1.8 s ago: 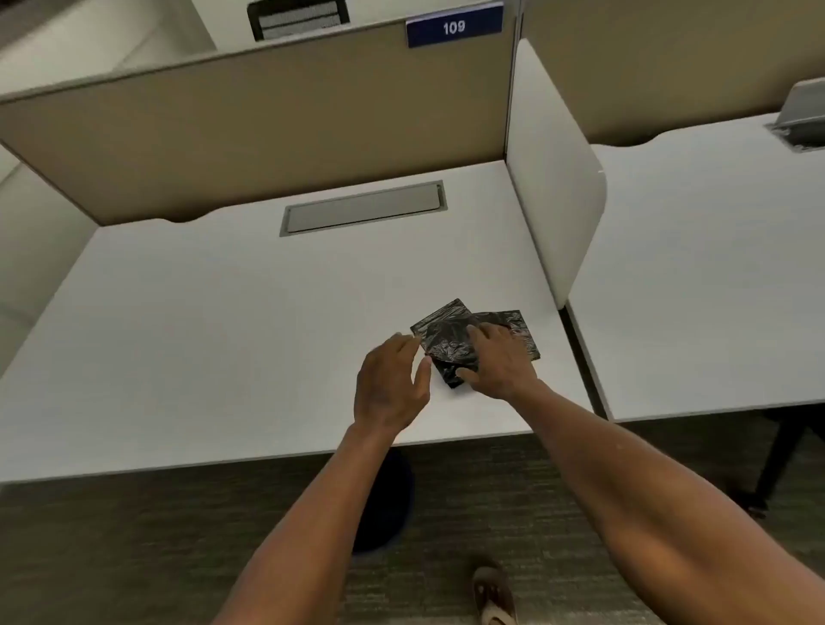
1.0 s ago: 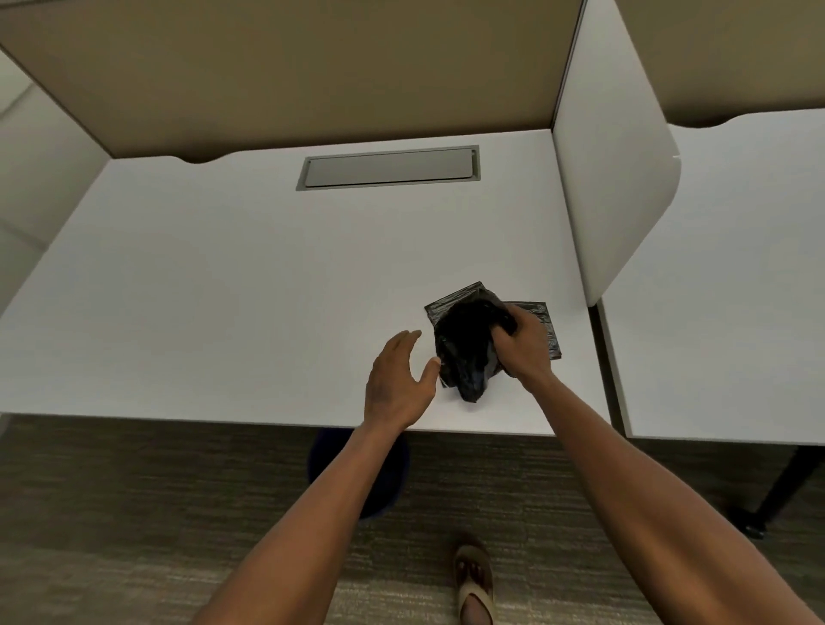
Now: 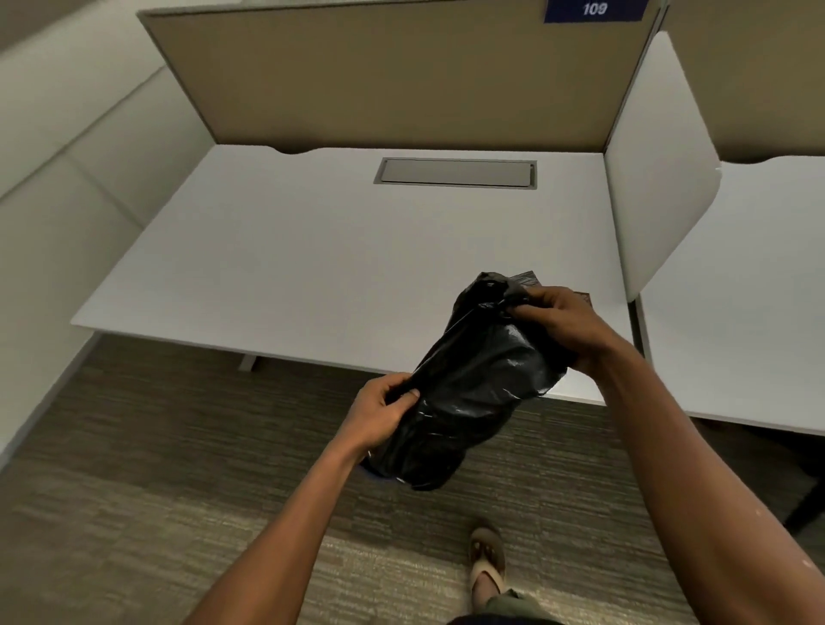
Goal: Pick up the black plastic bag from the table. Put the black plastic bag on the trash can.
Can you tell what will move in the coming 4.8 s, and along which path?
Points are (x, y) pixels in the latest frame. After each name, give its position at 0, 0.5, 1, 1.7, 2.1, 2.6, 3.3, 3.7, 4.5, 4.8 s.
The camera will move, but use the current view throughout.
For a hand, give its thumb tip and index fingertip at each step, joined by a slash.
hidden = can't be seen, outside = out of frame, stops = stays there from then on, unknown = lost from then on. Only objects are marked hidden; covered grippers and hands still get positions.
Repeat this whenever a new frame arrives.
black plastic bag: (467, 380) (343, 425) (266, 536) (250, 575) (316, 579) (365, 518) (356, 469) (341, 473) (350, 426) (360, 420)
left hand: (415, 392)/(427, 382) (258, 509)/(263, 465) (259, 554)/(264, 507) (202, 568)/(213, 551) (216, 543)/(221, 529) (280, 482)/(287, 480) (322, 440)/(308, 417) (295, 490)/(286, 490) (320, 437)/(319, 428) (324, 422)/(329, 411)
right hand: (506, 311)/(494, 303) (417, 364)/(401, 373) (271, 464)/(272, 444) (375, 524)/(354, 507) (393, 516)/(376, 520) (433, 450)/(432, 472) (371, 426)/(370, 423) (360, 420)/(358, 420) (361, 400)/(357, 399) (384, 408)/(379, 414)

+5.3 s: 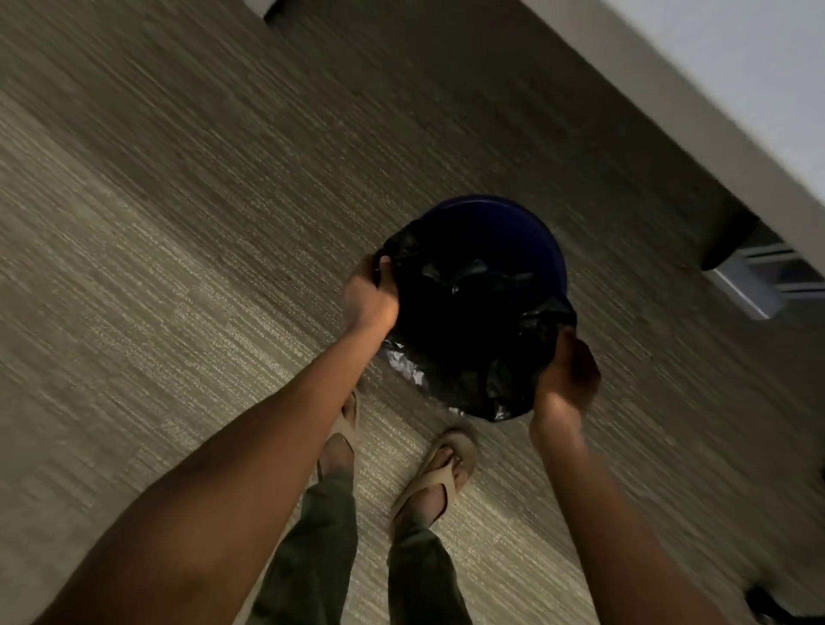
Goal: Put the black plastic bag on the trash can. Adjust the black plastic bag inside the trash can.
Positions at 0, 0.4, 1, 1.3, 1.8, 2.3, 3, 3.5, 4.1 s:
black plastic bag: (474, 322) (484, 280) (490, 246) (484, 261) (476, 269) (476, 281) stops
left hand: (387, 257)/(392, 262) (399, 230)/(402, 219) (424, 209)/(434, 194) (403, 222)/(406, 223) (394, 268)/(374, 247) (387, 316)/(384, 293) (382, 316)/(389, 317) (400, 359)/(387, 330) (415, 324)/(414, 272)
right hand: (567, 332)/(543, 342) (578, 301)/(581, 286) (576, 263)/(569, 231) (573, 280)/(568, 273) (550, 329)/(572, 313) (530, 363)/(544, 354) (542, 357)/(539, 347) (498, 375)/(513, 352) (501, 317)/(500, 285)

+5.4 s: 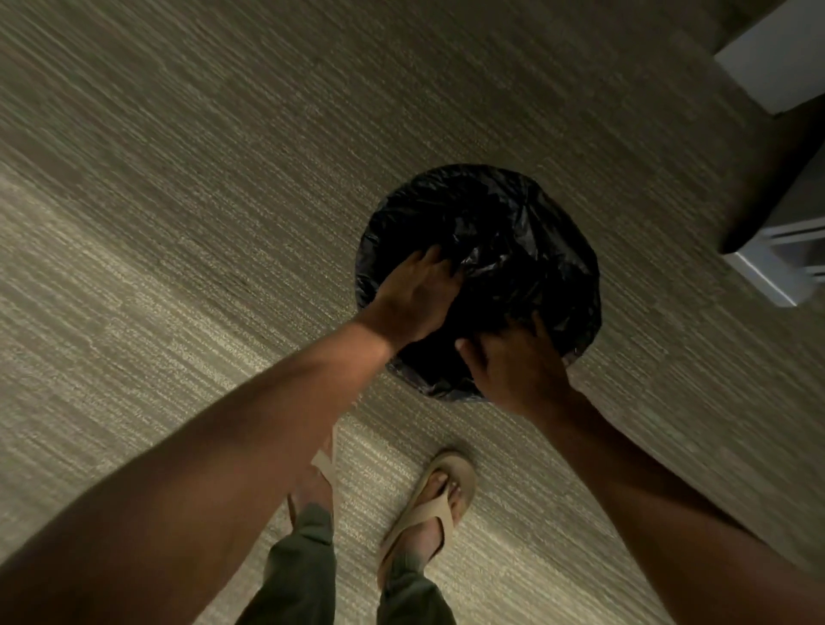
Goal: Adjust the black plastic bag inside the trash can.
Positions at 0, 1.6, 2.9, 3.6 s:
black plastic bag: (477, 277) (473, 277) (472, 283) (283, 78)
round blue trash can: (477, 283) (477, 283) (469, 284) (269, 78)
left hand: (444, 291)/(457, 264) (460, 315)/(449, 317) (378, 330)/(375, 323) (199, 160)/(195, 161)
right hand: (462, 341)/(473, 343) (472, 270)/(474, 271) (529, 363)/(534, 350) (375, 152)/(381, 148)

